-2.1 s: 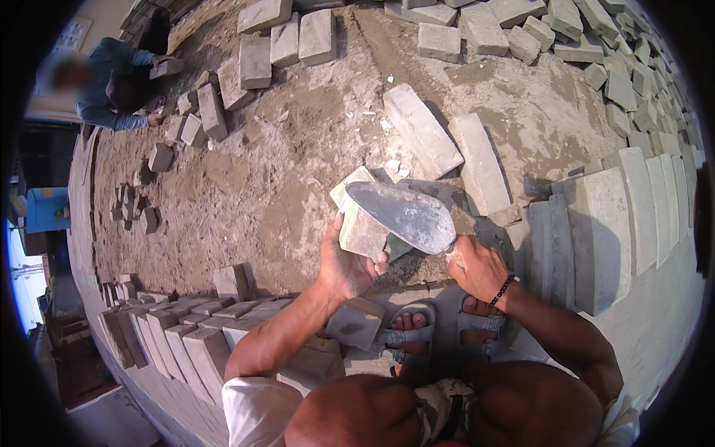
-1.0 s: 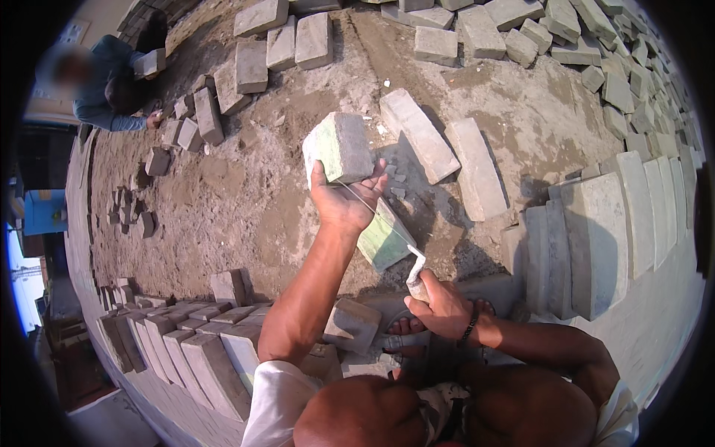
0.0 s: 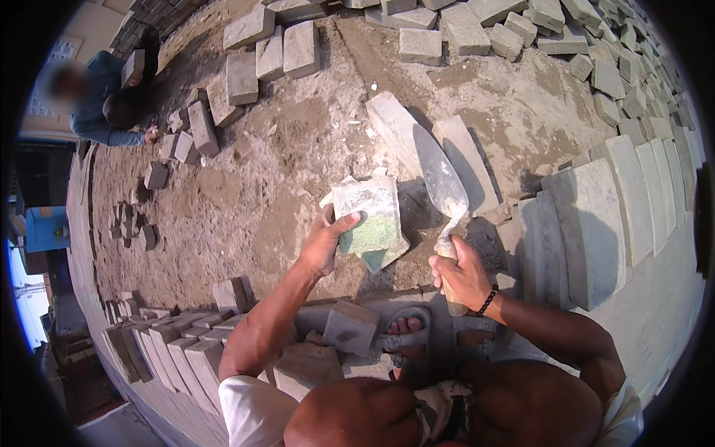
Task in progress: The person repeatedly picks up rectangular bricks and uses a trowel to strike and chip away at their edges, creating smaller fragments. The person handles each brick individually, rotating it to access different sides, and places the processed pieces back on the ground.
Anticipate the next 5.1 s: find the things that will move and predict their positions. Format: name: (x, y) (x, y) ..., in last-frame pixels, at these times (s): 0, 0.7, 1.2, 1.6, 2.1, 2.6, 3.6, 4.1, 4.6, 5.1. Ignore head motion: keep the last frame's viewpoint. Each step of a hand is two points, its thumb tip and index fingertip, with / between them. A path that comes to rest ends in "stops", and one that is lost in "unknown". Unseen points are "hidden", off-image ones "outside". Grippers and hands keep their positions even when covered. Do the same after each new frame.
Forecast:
metal trowel with wooden handle: (446, 192) (431, 208) (373, 262) (379, 271) (489, 148) (672, 219) (659, 251) (662, 236) (647, 207) (611, 215)
half brick with green paint: (366, 215) (360, 224) (332, 211) (347, 219) (390, 241) (508, 291) (545, 339) (548, 332) (530, 326) (531, 330)
left hand: (358, 214)/(352, 202) (375, 249)/(343, 199) (290, 204)/(331, 194) (305, 217)/(347, 211) (381, 265)/(372, 201) (447, 316)/(507, 284) (494, 363)/(534, 353) (540, 371)/(552, 360) (544, 361)/(552, 353) (393, 280)/(418, 267)
right hand: (433, 261)/(436, 252) (429, 276)/(433, 271) (417, 299)/(420, 278) (420, 306)/(422, 281) (480, 262)/(489, 238) (629, 241)/(633, 225) (611, 294)/(625, 270) (600, 293)/(613, 266) (580, 292)/(591, 258) (559, 311)/(569, 283)

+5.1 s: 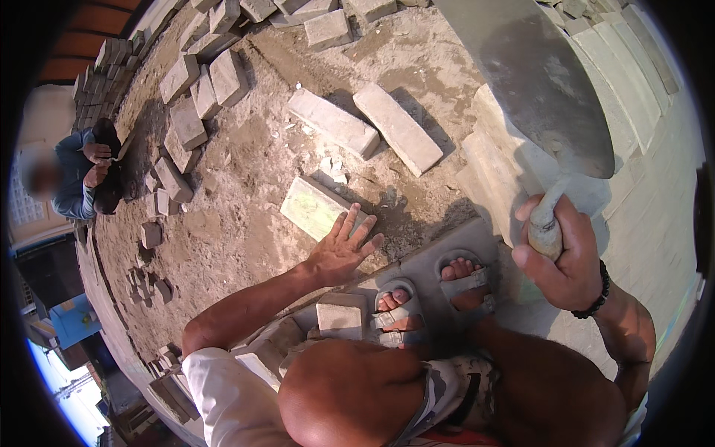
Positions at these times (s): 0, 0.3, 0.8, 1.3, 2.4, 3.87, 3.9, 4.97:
metal trowel with wooden handle: (553, 117) (473, 130) (408, 153) (351, 196) (323, 211) (300, 184) (303, 192) (305, 132)
full rectangular brick with green paint: (320, 211) (317, 209) (287, 206) (289, 213) (277, 196) (278, 198) (279, 198) (285, 209)
left hand: (366, 259)/(387, 240) (356, 243)/(378, 226) (294, 227)/(246, 186) (301, 242)/(251, 203) (285, 219)/(260, 177) (278, 227)/(269, 179) (278, 226)/(269, 179) (280, 203)/(239, 189)
right hand: (520, 252)/(525, 215) (485, 261)/(490, 228) (443, 257)/(449, 222) (380, 268)/(387, 236) (388, 219)/(377, 197) (367, 211)/(356, 182) (370, 215)/(359, 187) (334, 180)/(346, 157)

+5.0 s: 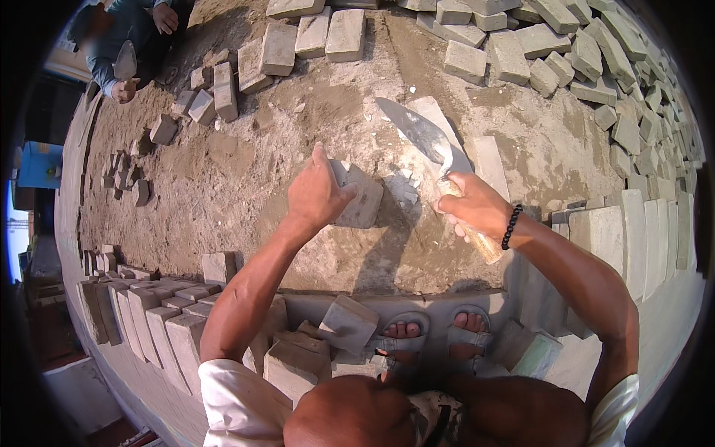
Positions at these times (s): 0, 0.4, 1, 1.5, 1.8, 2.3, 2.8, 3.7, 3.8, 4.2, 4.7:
metal trowel with wooden handle: (430, 143) (383, 194) (364, 233) (407, 217) (388, 221) (403, 206) (403, 218) (437, 173) (450, 158) (372, 289) (421, 234)
full rectangular brick with green paint: (352, 196) (350, 214) (347, 226) (343, 233) (340, 239) (340, 242) (334, 246) (343, 246) (340, 244) (324, 208) (340, 216)
left hand: (354, 188)/(316, 148) (349, 236)/(314, 203) (338, 255)/(310, 219) (324, 267)/(303, 231) (321, 277)/(300, 233) (317, 285)/(304, 233) (329, 278)/(308, 230) (339, 236)/(337, 208) (330, 231)/(335, 208) (293, 188)/(318, 183) (309, 187)/(334, 185)
right hand: (439, 204)/(444, 186) (417, 277)/(423, 253) (402, 285)/(411, 266) (410, 269)/(419, 257) (405, 273)/(413, 261) (411, 257)/(419, 240) (406, 272)/(410, 263) (439, 230)/(448, 215) (443, 224)/(449, 208) (416, 314)/(411, 287) (431, 287)/(432, 262)

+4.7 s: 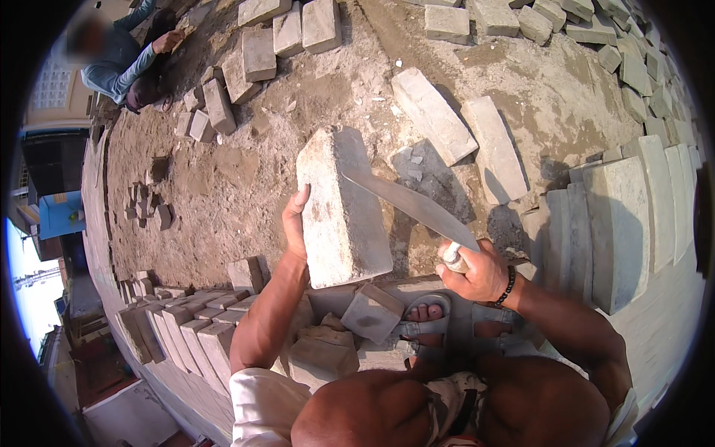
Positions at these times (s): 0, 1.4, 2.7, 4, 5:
metal trowel with wooden handle: (425, 215) (450, 178) (458, 164) (421, 188) (491, 161)
full rectangular brick with green paint: (341, 208) (335, 215) (212, 290) (216, 366) (265, 378)
left hand: (303, 186)/(332, 178) (302, 196)/(327, 190) (243, 303)/(189, 249) (241, 375)/(190, 343) (314, 320)/(279, 256)
right hand: (442, 268)/(440, 242) (459, 248)/(460, 230) (450, 239)/(447, 229) (426, 259)/(424, 248) (459, 250)/(461, 238)

